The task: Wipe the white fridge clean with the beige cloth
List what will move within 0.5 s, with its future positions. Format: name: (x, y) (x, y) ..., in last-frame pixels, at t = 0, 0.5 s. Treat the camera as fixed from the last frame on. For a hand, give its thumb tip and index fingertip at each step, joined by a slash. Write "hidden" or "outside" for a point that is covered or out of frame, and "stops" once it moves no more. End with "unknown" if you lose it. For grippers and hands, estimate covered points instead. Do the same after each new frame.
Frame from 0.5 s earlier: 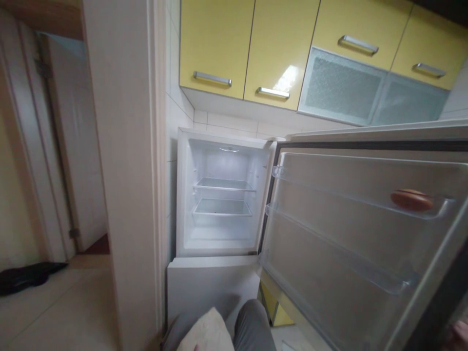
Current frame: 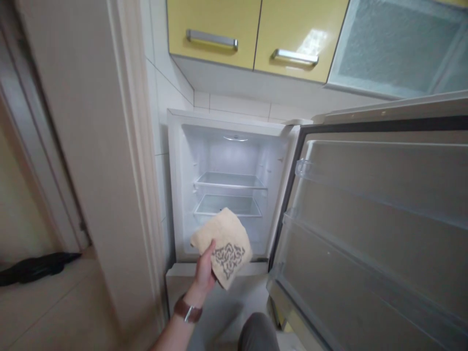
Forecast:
beige cloth with dark pattern: (223, 247) (210, 207)
left hand: (214, 243)/(224, 240) (204, 198)/(207, 195)

